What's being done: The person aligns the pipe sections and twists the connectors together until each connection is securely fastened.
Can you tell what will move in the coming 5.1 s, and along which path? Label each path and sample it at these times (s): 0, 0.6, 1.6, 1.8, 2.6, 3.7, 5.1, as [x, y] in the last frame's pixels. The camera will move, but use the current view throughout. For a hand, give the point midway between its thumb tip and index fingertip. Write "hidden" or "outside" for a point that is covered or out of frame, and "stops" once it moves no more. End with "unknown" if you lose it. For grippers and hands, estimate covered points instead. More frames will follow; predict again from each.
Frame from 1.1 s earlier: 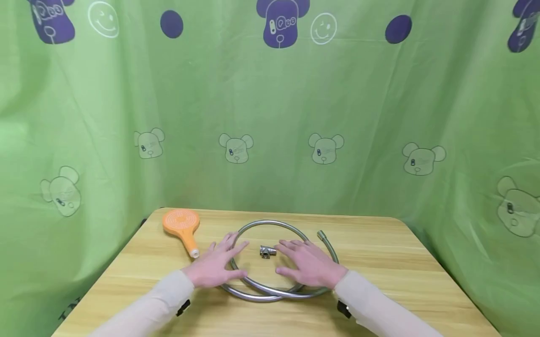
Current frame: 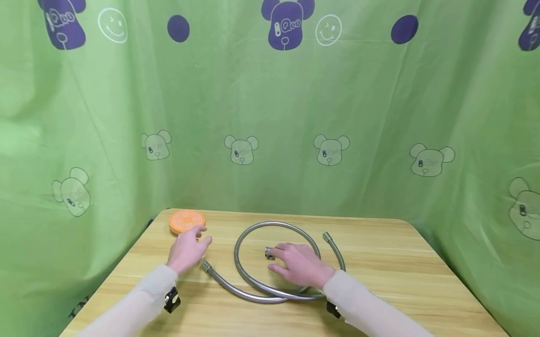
left hand: [223, 230] [210, 231] [204, 234] [205, 232] [206, 232] [209, 234] [214, 238]
right hand: [281, 258] [280, 259] [279, 261] [278, 262] [262, 267] [242, 272] [237, 273]

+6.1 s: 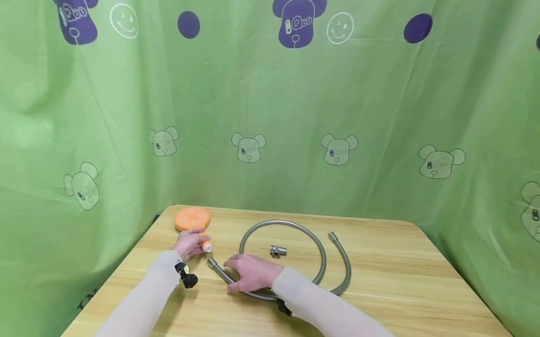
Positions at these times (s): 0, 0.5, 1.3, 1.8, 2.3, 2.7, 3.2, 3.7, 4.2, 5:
orange shower head: [193, 223] [189, 219] [185, 216] [184, 214] [179, 211] [177, 212] [177, 210] stops
left hand: [222, 232] [219, 229] [217, 228] [218, 227] [214, 224] stops
right hand: [239, 275] [240, 278] [243, 281] [244, 276] [242, 274] [241, 269] [239, 269] [238, 264] [235, 257] [229, 248]

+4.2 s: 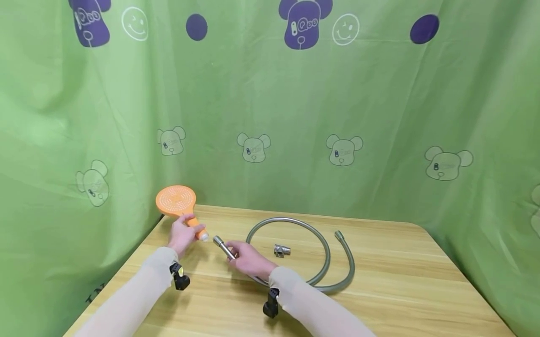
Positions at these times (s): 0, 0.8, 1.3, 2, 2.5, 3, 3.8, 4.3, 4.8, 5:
right hand: [239, 255] [233, 246] [233, 246] [229, 240] stops

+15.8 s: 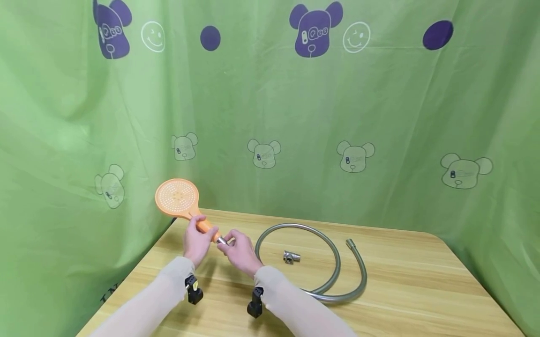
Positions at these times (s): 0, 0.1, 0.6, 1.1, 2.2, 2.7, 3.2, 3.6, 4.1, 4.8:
orange shower head: [181, 204] [181, 204] [180, 204] [182, 203] [183, 203] [188, 202] [190, 205] [193, 207] [198, 209] [201, 215]
left hand: [226, 221] [226, 221] [226, 221] [227, 221] [227, 220] [228, 219] [227, 220] [229, 223] [233, 225] [233, 230]
right hand: [234, 243] [234, 243] [234, 243] [235, 242] [236, 242] [237, 243] [250, 240] [266, 242] [286, 241] [314, 244]

